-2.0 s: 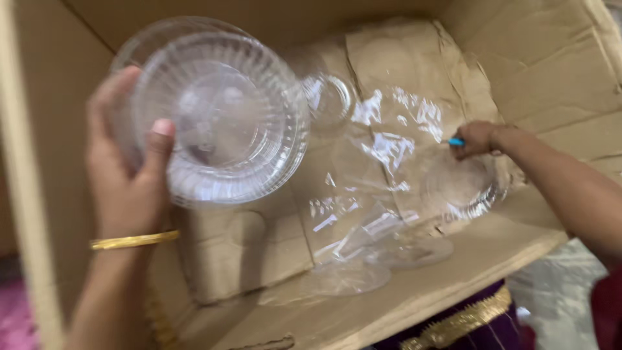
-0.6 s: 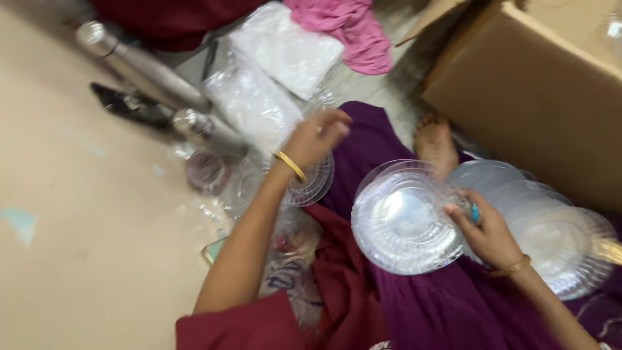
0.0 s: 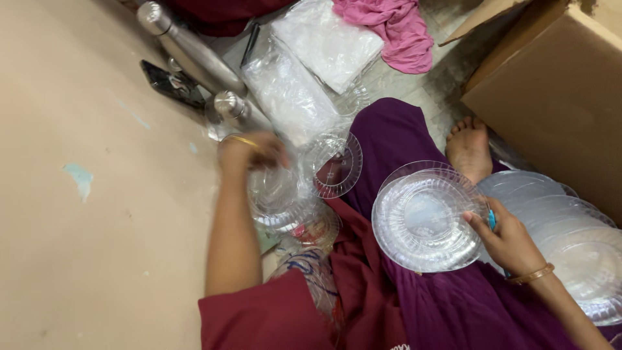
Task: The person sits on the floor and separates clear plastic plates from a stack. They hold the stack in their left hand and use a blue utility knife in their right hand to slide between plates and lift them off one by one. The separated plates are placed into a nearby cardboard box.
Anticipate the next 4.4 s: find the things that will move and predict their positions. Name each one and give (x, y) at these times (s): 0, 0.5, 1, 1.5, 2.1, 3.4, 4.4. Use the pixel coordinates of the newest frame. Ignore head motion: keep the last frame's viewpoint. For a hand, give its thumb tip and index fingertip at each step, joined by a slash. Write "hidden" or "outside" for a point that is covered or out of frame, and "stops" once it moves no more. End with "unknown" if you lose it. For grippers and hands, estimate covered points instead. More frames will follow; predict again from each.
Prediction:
blue utility knife: (492, 220) (485, 223) (479, 225) (468, 223) (456, 226) (507, 209) (576, 240)
stack of clear plastic plates: (428, 218) (426, 218) (421, 221) (413, 221) (409, 223) stops
clear ribbed plastic plate: (330, 164) (330, 164) (329, 176) (329, 194) (314, 100) (422, 128) (554, 177)
clear ribbed plastic plate: hidden hidden hidden hidden hidden (284, 166) (252, 181)
left hand: (277, 165)/(285, 166) (264, 176)/(272, 172) (334, 170)/(326, 134) (331, 176)/(332, 154) (298, 73)/(291, 72) (386, 108)/(380, 77) (293, 160)/(296, 149)
right hand: (465, 214)/(476, 199) (460, 221)/(471, 203) (452, 221)/(467, 205) (437, 221)/(451, 209) (428, 223)/(443, 208) (506, 176)/(486, 153) (584, 207)/(574, 205)

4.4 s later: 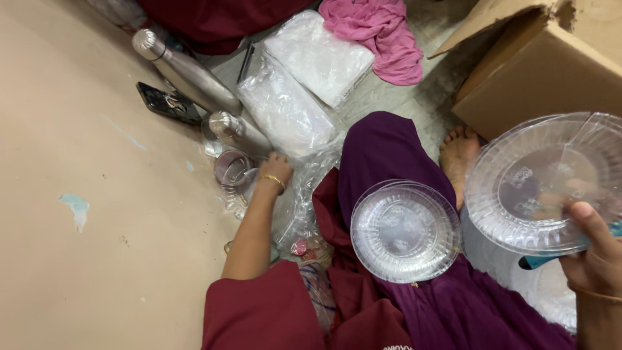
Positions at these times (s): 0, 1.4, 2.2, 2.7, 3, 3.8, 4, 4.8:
blue utility knife: (573, 246) (587, 234) (552, 222) (586, 235) outside outside (554, 322) (580, 315)
clear ribbed plastic plate: (549, 183) (494, 210) (464, 190) (336, 62) (325, 63) stops
clear ribbed plastic plate: (251, 194) (290, 138) (467, 184) (333, 65) (323, 64) stops
clear ribbed plastic plate: hidden hidden hidden hidden hidden hidden (392, 218) (488, 280)
left hand: (291, 172)/(294, 162) (266, 121)/(279, 103) (447, 173)/(431, 140) (318, 55)/(295, 47) (301, 60)/(279, 76) (374, 203)/(366, 181) (384, 187)/(382, 169) (462, 243)/(505, 228)
right hand: (579, 213)/(570, 211) (556, 208)/(547, 196) (513, 191)/(552, 160) (567, 204)/(565, 183) outside outside (557, 308)/(528, 288) (543, 315)/(557, 274)

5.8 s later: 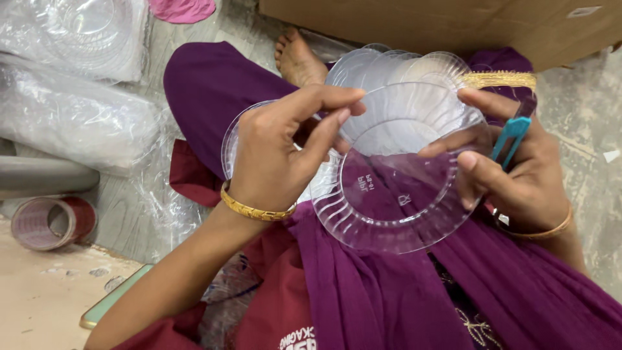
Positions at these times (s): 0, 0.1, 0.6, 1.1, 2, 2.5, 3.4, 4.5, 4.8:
blue utility knife: (508, 142) (494, 144) (548, 122) (509, 130) (525, 131) (518, 137) (407, 138) (518, 124) (492, 139)
clear ribbed plastic plate: (400, 167) (403, 200) (435, 164) (415, 159) (419, 140) (415, 138) (451, 104) stops
clear ribbed plastic plate: hidden hidden hidden hidden hidden hidden (322, 165) (436, 119) (405, 156)
left hand: (346, 114)/(361, 92) (368, 131)/(391, 111) (379, 141)/(406, 79) (367, 109)/(407, 57) (364, 95)/(372, 64) (355, 90)/(361, 72) (303, 123)/(322, 117) (366, 111)/(380, 40) (352, 114)/(368, 72)
right hand: (467, 152)/(464, 96) (459, 155)/(445, 111) (502, 123)/(509, 89) (474, 138)/(475, 87) (490, 125)/(493, 80) (492, 123)/(482, 98) (375, 159)/(376, 116) (478, 105)/(491, 67) (455, 134)/(455, 88)

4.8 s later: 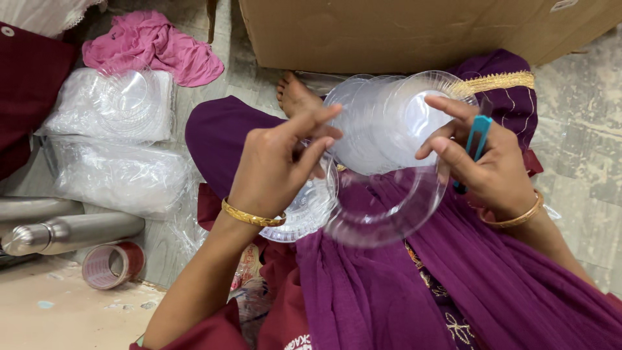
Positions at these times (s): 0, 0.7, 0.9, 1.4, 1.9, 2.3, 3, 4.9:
blue utility knife: (475, 143) (476, 143) (535, 127) (491, 117) (426, 139) (464, 127) (496, 115) (454, 125)
clear ribbed plastic plate: (381, 173) (386, 168) (440, 127) (432, 118) (445, 116) (445, 116) hidden hidden
clear ribbed plastic plate: hidden hidden (288, 185) (285, 160) (375, 169) (386, 146) (407, 115) (375, 126)
left hand: (331, 142)/(338, 104) (309, 138)/(312, 119) (273, 158)/(265, 130) (261, 119)/(266, 103) (335, 133)/(357, 106) (325, 124)/(335, 87) (342, 139)/(336, 78) (316, 149)/(311, 111)
right hand: (437, 143)/(431, 101) (442, 141)/(428, 128) (500, 113)/(491, 102) (460, 120)/(465, 102) (392, 146)/(380, 115) (426, 122)/(425, 81) (463, 97)/(471, 62) (427, 115)/(430, 83)

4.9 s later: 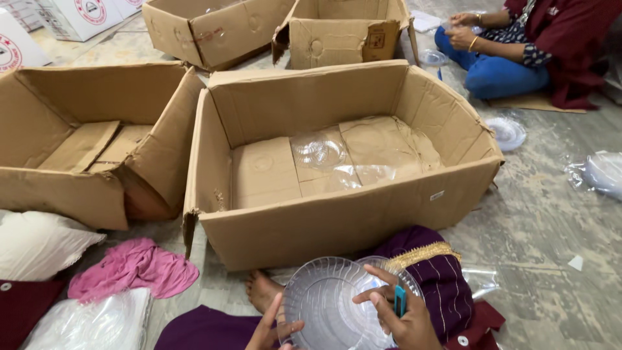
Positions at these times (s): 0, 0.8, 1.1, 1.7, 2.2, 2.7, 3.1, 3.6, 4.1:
blue utility knife: (399, 301) (398, 307) (390, 310) (405, 291) (409, 297) (453, 285) (425, 289) (358, 320) (396, 301)
clear ribbed plastic plate: (335, 311) (340, 349) outside (325, 333) (320, 334) (374, 288) (375, 302) (383, 301) (383, 301)
clear ribbed plastic plate: hidden hidden hidden hidden hidden hidden outside outside (329, 321)
left hand: (287, 343)/(279, 301) (283, 342)/(283, 301) (298, 343)/(299, 323) (282, 324)/(277, 284) (265, 315)/(259, 319) outside/(238, 324) (224, 334)/(224, 328) (240, 329)/(245, 323) (261, 328)/(266, 310)
right hand: (373, 297)/(368, 267) (376, 319)/(358, 277) (367, 324)/(346, 299) (375, 287)/(365, 263) (378, 293)/(370, 269) (422, 278)/(419, 257) (400, 293)/(400, 277) (335, 339)/(325, 315) (361, 301)/(357, 298)

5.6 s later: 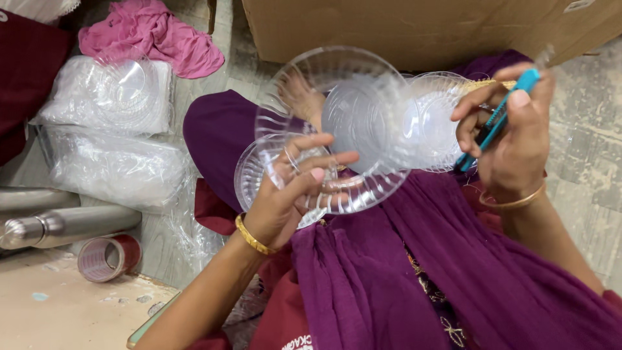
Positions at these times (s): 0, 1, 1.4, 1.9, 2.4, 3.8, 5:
blue utility knife: (503, 115) (437, 147) (431, 151) (405, 159) (396, 161) (465, 120) (484, 127)
clear ribbed plastic plate: (335, 130) (352, 122) (356, 129) (332, 121) (326, 112) (368, 127) (384, 138)
left hand: (320, 171)/(328, 141) (333, 154)/(335, 123) (339, 156)/(342, 126) (328, 153)/(322, 121) (329, 148)/(319, 115) (342, 153)/(352, 126) (346, 158)/(365, 138)
right hand: (518, 85)/(501, 81) (391, 203)/(426, 153) (387, 206)/(420, 158) (365, 200)/(398, 154) (362, 192)/(394, 154) (443, 199)/(452, 128) (471, 209)/(470, 129)

